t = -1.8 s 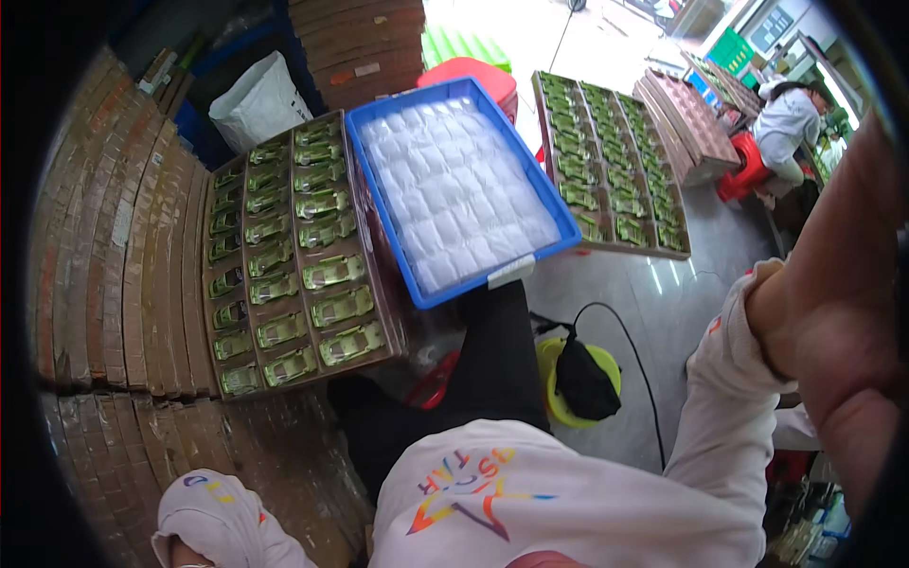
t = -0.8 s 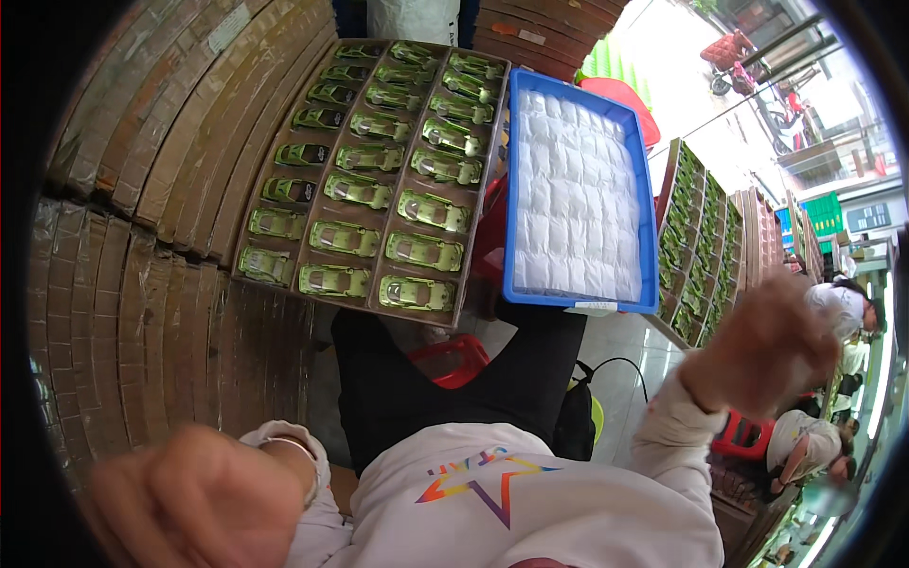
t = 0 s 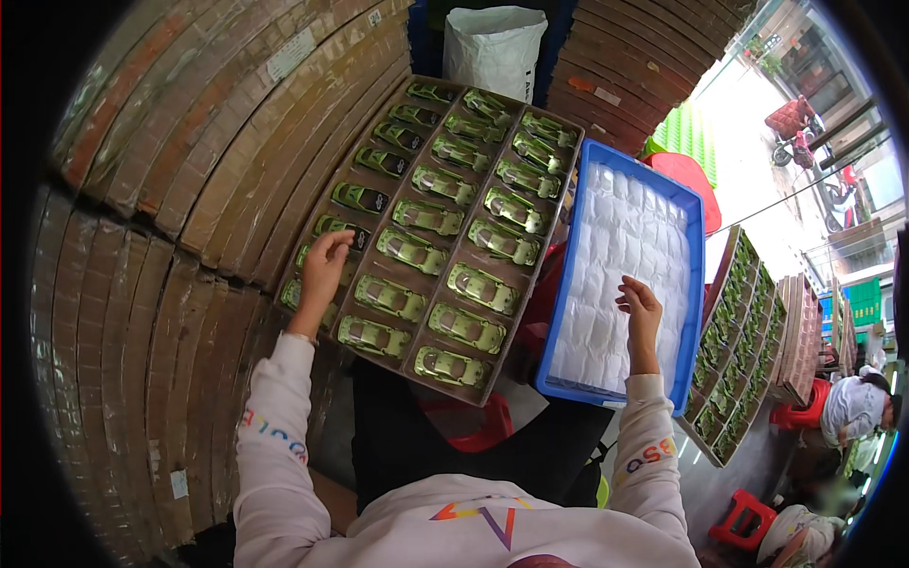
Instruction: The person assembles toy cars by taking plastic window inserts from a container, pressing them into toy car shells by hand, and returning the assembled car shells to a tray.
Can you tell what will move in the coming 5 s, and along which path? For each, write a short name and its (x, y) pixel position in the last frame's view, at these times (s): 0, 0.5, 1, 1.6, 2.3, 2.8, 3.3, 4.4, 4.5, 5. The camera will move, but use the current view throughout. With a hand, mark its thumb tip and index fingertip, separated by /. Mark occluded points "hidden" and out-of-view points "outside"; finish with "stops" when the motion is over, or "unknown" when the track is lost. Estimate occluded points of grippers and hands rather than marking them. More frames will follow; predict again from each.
green toy car shell: (344, 231) (344, 231) (363, 230) (362, 229) (361, 228) (343, 228) (356, 233) (486, 379) (489, 380) (496, 383)
clear plastic window insert: hidden hidden hidden hidden (663, 212) (653, 281) (633, 321) (480, 374) stops
left hand: (346, 244)/(349, 232) (344, 219)/(363, 188) (325, 244)/(341, 217) (320, 254)/(342, 220) (313, 255)/(339, 225) (294, 242)/(315, 209) (318, 237)/(330, 217) (453, 320)/(501, 327) (454, 321)/(502, 326) (461, 324)/(506, 331)
right hand: (628, 289)/(624, 279) (626, 290)/(622, 281) (642, 284)/(639, 276) (671, 240)/(671, 233) (654, 214)/(662, 213) (658, 280)/(665, 276) (626, 332)/(628, 313) (498, 411)/(489, 397) stops

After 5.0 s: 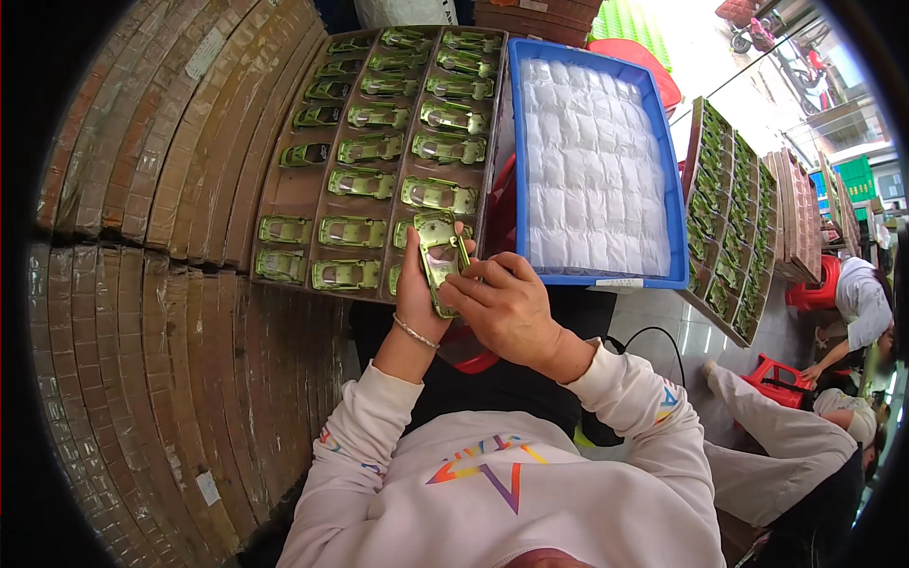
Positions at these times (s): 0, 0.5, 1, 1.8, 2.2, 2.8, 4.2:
green toy car shell: (442, 263) (441, 261) (447, 254) (443, 245) (441, 242) (441, 239) (299, 180)
clear plastic window insert: (443, 266) (443, 262) (447, 257) (443, 251) (443, 243) (443, 240) hidden
left hand: (410, 230)/(458, 225) (408, 230)/(456, 225) (415, 224)/(456, 221) (413, 215)/(451, 214) (442, 235)/(446, 203) (440, 244)/(440, 214) (300, 163)/(313, 144)
right hand: (468, 307)/(450, 289) (467, 309)/(450, 289) (468, 307)/(452, 288) (464, 297)/(445, 276) (484, 270)/(484, 230) (471, 286)/(466, 251) (547, 244)/(536, 232)

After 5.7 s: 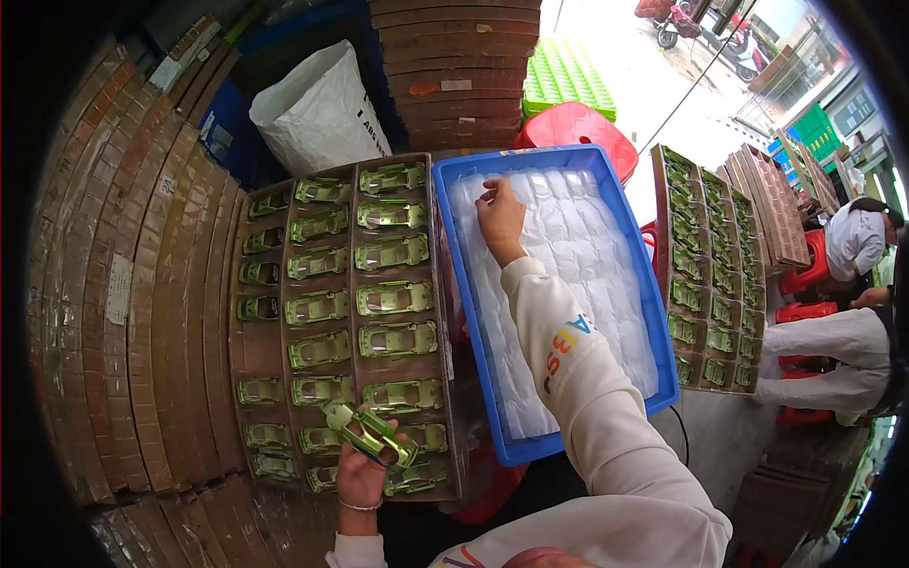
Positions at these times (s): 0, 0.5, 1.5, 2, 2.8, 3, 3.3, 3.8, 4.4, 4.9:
green toy car shell: (369, 433) (372, 421) (395, 488) (397, 481) (399, 483) (404, 483) (407, 469) (405, 450) (387, 435) (409, 441)
clear plastic window insert: (486, 192) (461, 330) (400, 480) (399, 467) (401, 463) (405, 463) (406, 450) (407, 434) (389, 418) (410, 429)
left hand: (362, 454)/(362, 408) (345, 391)/(386, 367) (357, 437)/(396, 424) (365, 436)/(399, 424) (364, 432)/(406, 415) (367, 431)/(407, 412) (369, 429)/(406, 410) (407, 431)/(414, 417) (390, 426)/(386, 395) (407, 444)/(388, 410)
right hand: (477, 202)/(491, 183) (474, 327)/(477, 324) (435, 499)/(417, 496) (432, 490)/(419, 485) (439, 494)/(424, 484) (442, 491)/(431, 481) (439, 478)/(432, 470) (443, 465)/(439, 464) (454, 465)/(428, 450) (423, 443)/(419, 420)

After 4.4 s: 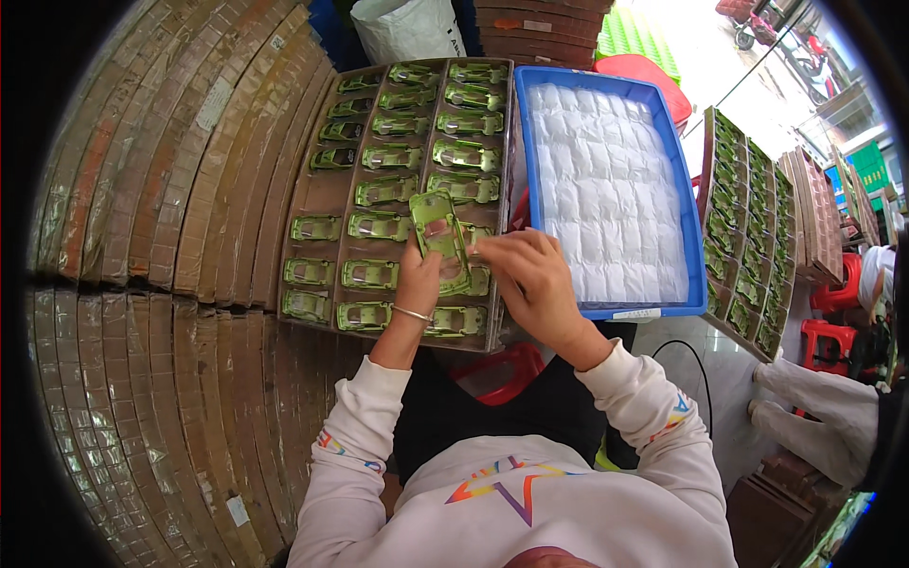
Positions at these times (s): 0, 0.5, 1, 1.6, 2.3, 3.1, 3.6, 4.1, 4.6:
green toy car shell: (440, 241) (460, 248) (448, 246) (351, 194) (322, 194) stops
green toy car shell: (332, 158) (332, 158) (332, 158) (332, 158) (332, 158) (333, 153) (367, 182) (425, 237) (436, 243)
clear plastic window insert: (442, 243) (460, 253) (451, 251) hidden hidden hidden hidden hidden hidden
clear plastic window insert: hidden hidden hidden hidden (606, 115) (605, 120) (453, 177) (427, 241) (438, 246)
left hand: (440, 250)/(444, 221) (452, 270)/(443, 234) (451, 260)/(445, 241) (346, 196)/(343, 184) (308, 196)/(314, 177) (320, 175)/(320, 146) (342, 178)/(378, 158) (393, 223)/(438, 211) (399, 236)/(441, 231)
right hand: (499, 275)/(481, 243) (469, 267)/(470, 244) (468, 260)/(464, 234) (514, 223)/(523, 183) (601, 114)/(609, 114) (606, 117)/(611, 110) (481, 187)/(472, 175) (457, 281)/(441, 270) (462, 294)/(454, 283)

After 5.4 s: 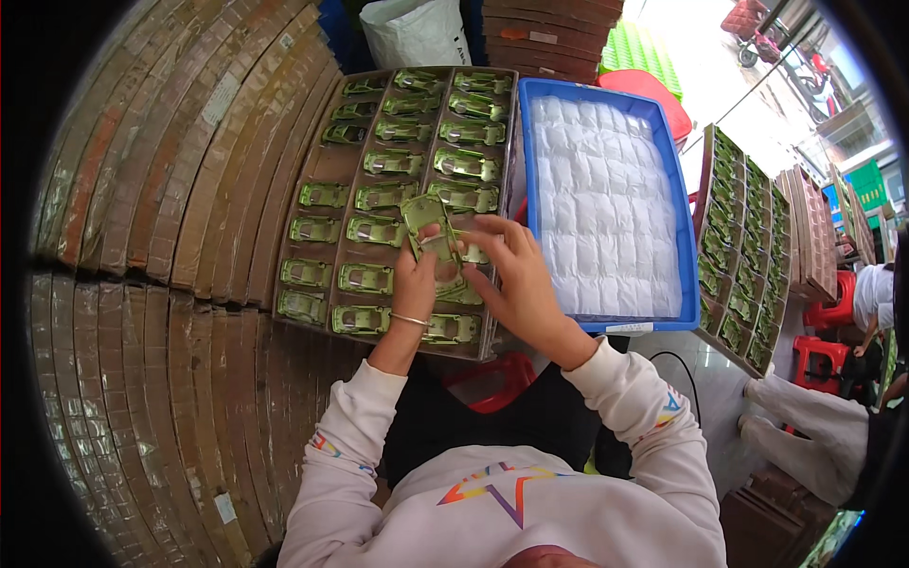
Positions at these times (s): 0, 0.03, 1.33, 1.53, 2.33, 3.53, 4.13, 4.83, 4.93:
green toy car shell: (433, 243) (431, 244) (329, 168) stops
green toy car shell: (344, 133) (344, 133) (344, 133) (344, 133) (341, 125) (421, 253) (423, 252) (429, 246) (428, 245)
clear plastic window insert: hidden hidden hidden hidden (632, 125) (424, 259) (425, 258) (430, 250) (429, 248)
left hand: (433, 250)/(437, 232) (434, 251)/(438, 231) (314, 168)/(323, 159) (320, 162)/(329, 146) (320, 146)/(323, 119) (394, 236)/(435, 224) (393, 238)/(430, 222) (398, 232)/(437, 221) (398, 233)/(437, 222)
right hand: (471, 277)/(462, 246) (471, 268)/(468, 230) (607, 178)/(605, 172) (629, 161)/(628, 157) (625, 132)/(639, 128) (449, 292)/(439, 281) (454, 296)/(444, 286) (455, 299)/(443, 277) (455, 300)/(444, 278)

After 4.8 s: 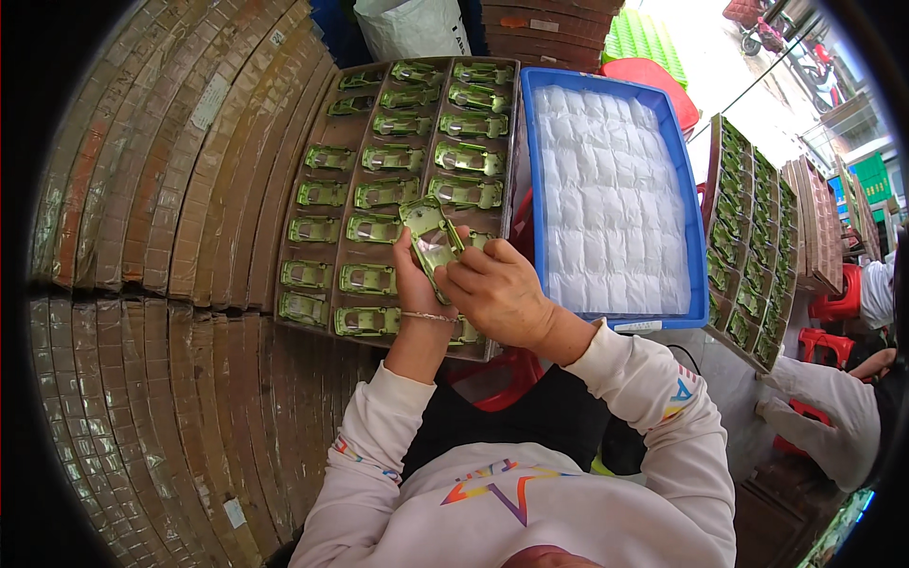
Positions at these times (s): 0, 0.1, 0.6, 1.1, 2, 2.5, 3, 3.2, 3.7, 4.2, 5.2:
green toy car shell: (433, 247) (432, 247) (431, 240) (422, 225) (428, 211) (426, 210) (419, 218) (409, 211) (348, 137) (339, 122) (338, 138)
clear plastic window insert: (435, 251) (434, 249) (435, 250) (427, 236) (433, 222) (431, 220) (421, 219) (410, 215) hidden hidden hidden
left hand: (400, 231)/(441, 219) (401, 232)/(441, 220) (412, 227)/(444, 226) (427, 246)/(436, 233) (436, 231)/(442, 216) (434, 227)/(437, 218) (430, 227)/(422, 204) (413, 220)/(409, 200) (327, 144)/(333, 129) (315, 128)/(324, 116) (329, 116)/(336, 89)
right hand: (461, 302)/(449, 280) (462, 303)/(449, 281) (459, 290)/(451, 281) (457, 287)/(444, 266) (471, 279)/(467, 267) (463, 273)/(460, 267) (496, 242)/(471, 223) (507, 230)/(490, 214) (603, 204)/(591, 188) (658, 149)/(656, 143) (661, 120)/(666, 117)

